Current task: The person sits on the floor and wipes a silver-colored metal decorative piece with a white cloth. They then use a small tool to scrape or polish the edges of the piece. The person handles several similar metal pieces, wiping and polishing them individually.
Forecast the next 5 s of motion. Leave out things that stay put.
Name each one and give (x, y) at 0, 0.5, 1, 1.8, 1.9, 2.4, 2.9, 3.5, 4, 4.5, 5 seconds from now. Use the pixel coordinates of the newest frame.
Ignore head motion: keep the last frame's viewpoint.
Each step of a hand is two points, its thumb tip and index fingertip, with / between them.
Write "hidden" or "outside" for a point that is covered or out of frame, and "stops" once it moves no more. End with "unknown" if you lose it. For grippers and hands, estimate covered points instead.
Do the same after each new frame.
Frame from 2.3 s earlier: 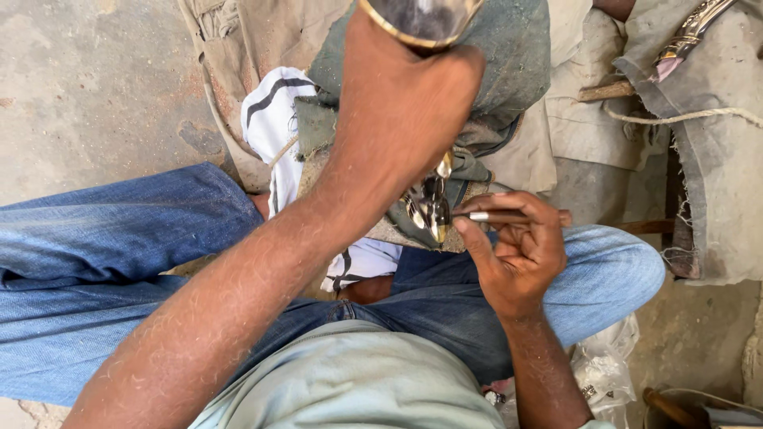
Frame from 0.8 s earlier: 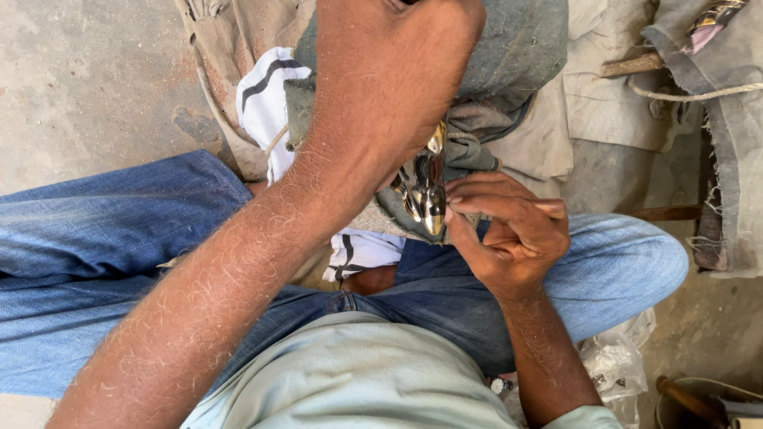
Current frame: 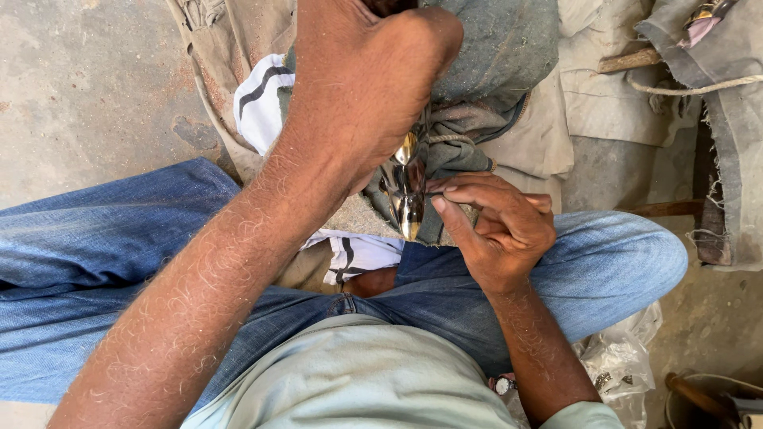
dark glossy metal ornament with gold edges: (408, 145) (411, 147) (410, 147) (395, 274) (395, 273) stops
small thin scraping tool: (483, 197) (482, 198) (481, 205) (492, 212) (481, 213) (466, 209) (464, 207) (465, 209) (461, 215) (467, 213) (466, 211)
left hand: (431, 40)/(397, 62) (429, 44)/(410, 69) (433, 42)/(414, 70) (437, 324)/(445, 371) (418, 337)/(433, 366) (416, 371)/(420, 382) stops
right hand: (438, 199)/(454, 188) (434, 201)/(451, 191) (431, 207)/(447, 201) (453, 210)/(469, 206) (438, 211)/(456, 204) (428, 202)/(446, 194) (426, 198)/(443, 194) (422, 197)/(439, 196) (417, 207)/(432, 204) (426, 203)/(442, 201) (426, 200)/(443, 196)

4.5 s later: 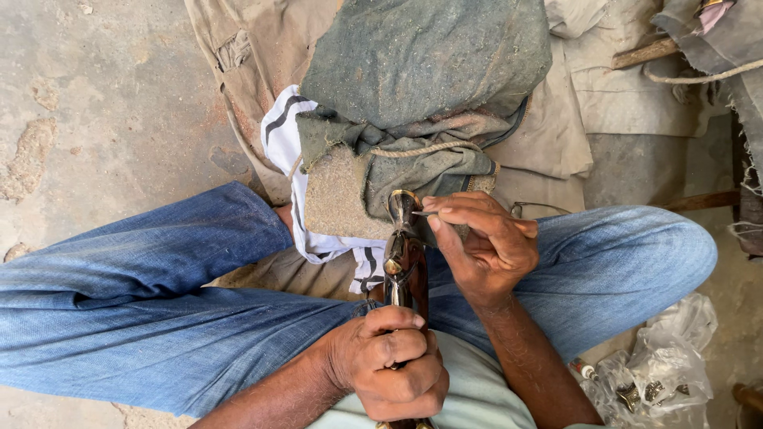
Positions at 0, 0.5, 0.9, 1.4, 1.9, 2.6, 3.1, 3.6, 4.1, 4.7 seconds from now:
dark glossy metal ornament with gold edges: (404, 279) (404, 279) (404, 278) (406, 278) (364, 249) (322, 211) (309, 218) (312, 220) (304, 211) (306, 185)
small thin scraping tool: (470, 220) (469, 219) (468, 218) (470, 225) (495, 289) (494, 200) (459, 185) (450, 178) (448, 189) (445, 194)
left hand: (430, 371)/(435, 376) (430, 372)/(435, 378) (430, 364)/(435, 376) (429, 363)/(435, 373) (376, 293)/(355, 298) (312, 226)/(309, 196) (315, 235)/(324, 207) (317, 232)/(326, 205) (315, 220)/(318, 194) (309, 200)/(302, 174)
right hand: (432, 214)/(444, 211) (431, 211)/(445, 207) (429, 212)/(442, 208) (428, 219)/(440, 215) (458, 306)/(462, 301) (445, 216)/(454, 206) (418, 189)/(425, 173) (411, 182)/(416, 166) (414, 190)/(419, 179) (405, 191)/(413, 182)

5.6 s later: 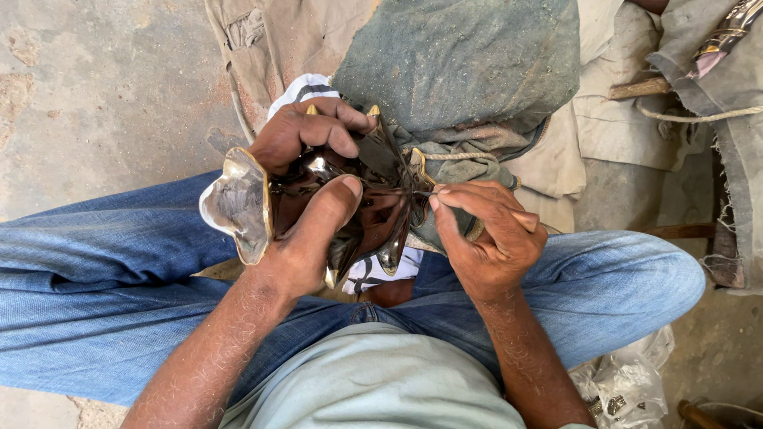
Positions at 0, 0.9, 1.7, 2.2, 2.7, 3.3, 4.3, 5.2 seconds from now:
dark glossy metal ornament with gold edges: (358, 179) (335, 198) (343, 197) (354, 229) (355, 228) (353, 199) (336, 205) (341, 203)
small thin scraping tool: (477, 207) (467, 225) (489, 206) (481, 191) (482, 184) (481, 212) (471, 217) (448, 248)
left hand: (350, 187)/(344, 164) (323, 173)/(318, 151) (339, 211)/(338, 182) (356, 244)/(369, 213) (357, 241)/(368, 208) (340, 208)/(337, 179) (316, 193)/(314, 165) (317, 187)/(313, 155)
right hand: (436, 198)/(446, 195) (430, 213)/(442, 207) (450, 203)/(465, 192) (433, 190)/(442, 177) (434, 187)/(440, 175) (439, 208)/(450, 198) (427, 205)/(438, 197) (409, 231)/(419, 231)

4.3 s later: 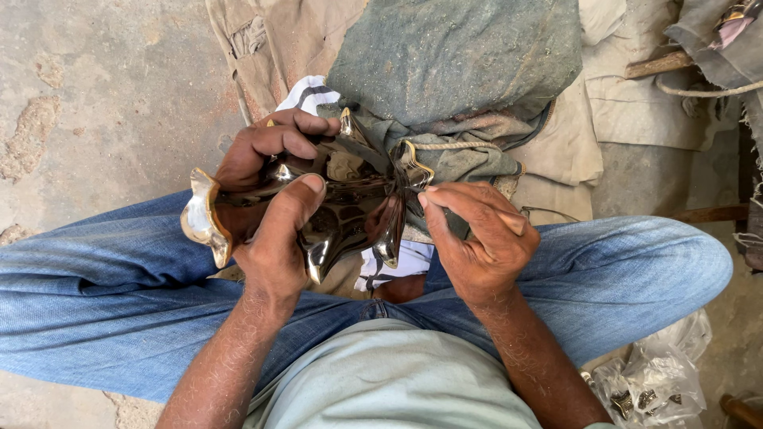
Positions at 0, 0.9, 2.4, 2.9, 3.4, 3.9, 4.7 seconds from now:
dark glossy metal ornament with gold edges: (331, 200) (336, 199) (405, 225) (386, 230) (403, 269) (413, 302) (379, 230)
small thin scraping tool: (469, 207) (449, 239) (547, 183) (524, 201) (542, 243) (550, 281) (523, 200)
left hand: (311, 189)/(309, 163) (312, 184)/(307, 154) (366, 259)/(312, 223) (366, 273)/(316, 261) (368, 324)/(353, 318) (366, 355)/(363, 329) (358, 270)/(305, 267)
right hand: (425, 197)/(434, 189) (410, 224)/(418, 223) (527, 188)/(533, 170) (480, 201)/(495, 185) (498, 231)/(517, 229) (507, 266)/(527, 266) (475, 199)/(489, 189)

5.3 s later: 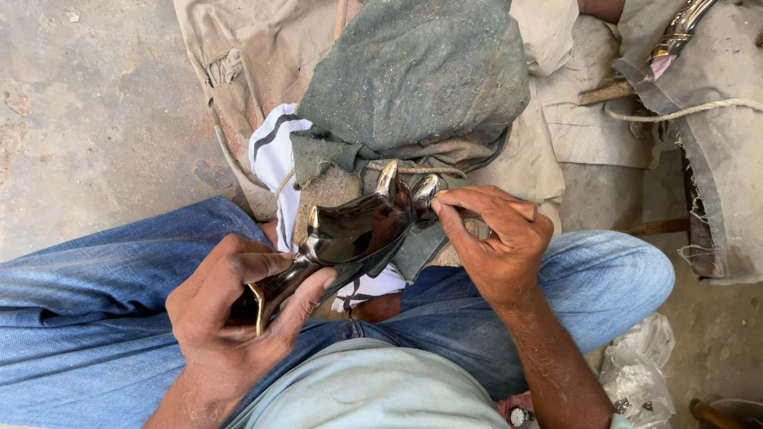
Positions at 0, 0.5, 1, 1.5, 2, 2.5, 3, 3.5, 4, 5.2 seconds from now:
dark glossy metal ornament with gold edges: (346, 236) (341, 235) (341, 223) (342, 222) (337, 216) (335, 212) (336, 206) (336, 205) (347, 230) (346, 217)
small thin scraping tool: (477, 206) (474, 224) (475, 218) (471, 217) (468, 224) (473, 235) (469, 237) (463, 249) (472, 204) (470, 208)
left hand: (326, 276)/(277, 271) (325, 264)/(277, 259) (320, 237)/(269, 246) (321, 234)/(271, 244) (316, 219)/(269, 228) (311, 197)/(267, 208) (311, 187)/(269, 201) (313, 182)/(268, 196) (330, 246)/(281, 247) (329, 224)/(277, 229)
right hand: (439, 205)/(445, 196) (436, 216)/(444, 212) (437, 210)/(446, 205) (433, 208)/(442, 202) (433, 216)/(440, 214) (437, 226)/(445, 219) (430, 226)/(437, 221) (428, 234)/(430, 231) (436, 200)/(450, 182) (433, 209)/(441, 202)

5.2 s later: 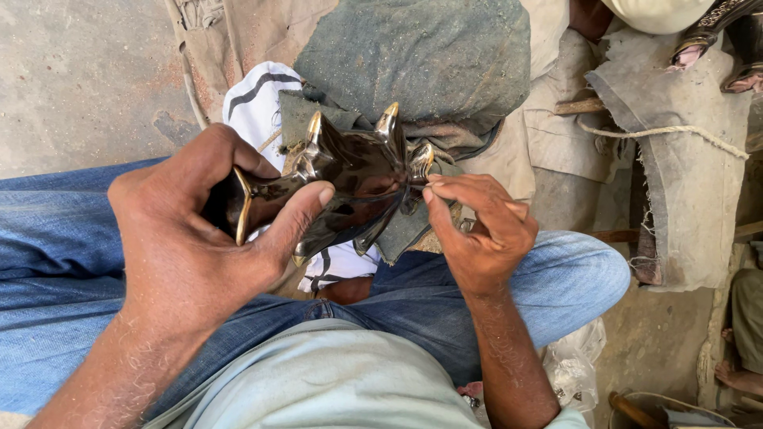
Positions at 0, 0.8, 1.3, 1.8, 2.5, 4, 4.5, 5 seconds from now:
dark glossy metal ornament with gold edges: (341, 187) (336, 181) (332, 176) (326, 172) (350, 143) (419, 46) stops
small thin scraping tool: (471, 195) (467, 205) (465, 223) (459, 220) (490, 220) (685, 237) (693, 187) (587, 182)
white cloth with black stripes: (260, 117) (260, 117) (260, 117) (260, 117) (260, 117) (282, 199) (317, 242) (317, 276)
left hand: (320, 192)/(258, 192) (312, 176)/(256, 180) (304, 155)/(249, 164) (298, 150)/(242, 159) (293, 119)/(255, 116) (251, 213)/(252, 204) (267, 250)/(270, 246) (263, 269)/(259, 254)
right hand: (430, 192)/(442, 185) (423, 193)/(436, 186) (422, 205)/(433, 204) (419, 204)/(432, 199) (453, 196)/(464, 190) (669, 232)/(680, 223) (649, 174)/(642, 158) (558, 203)/(556, 186)

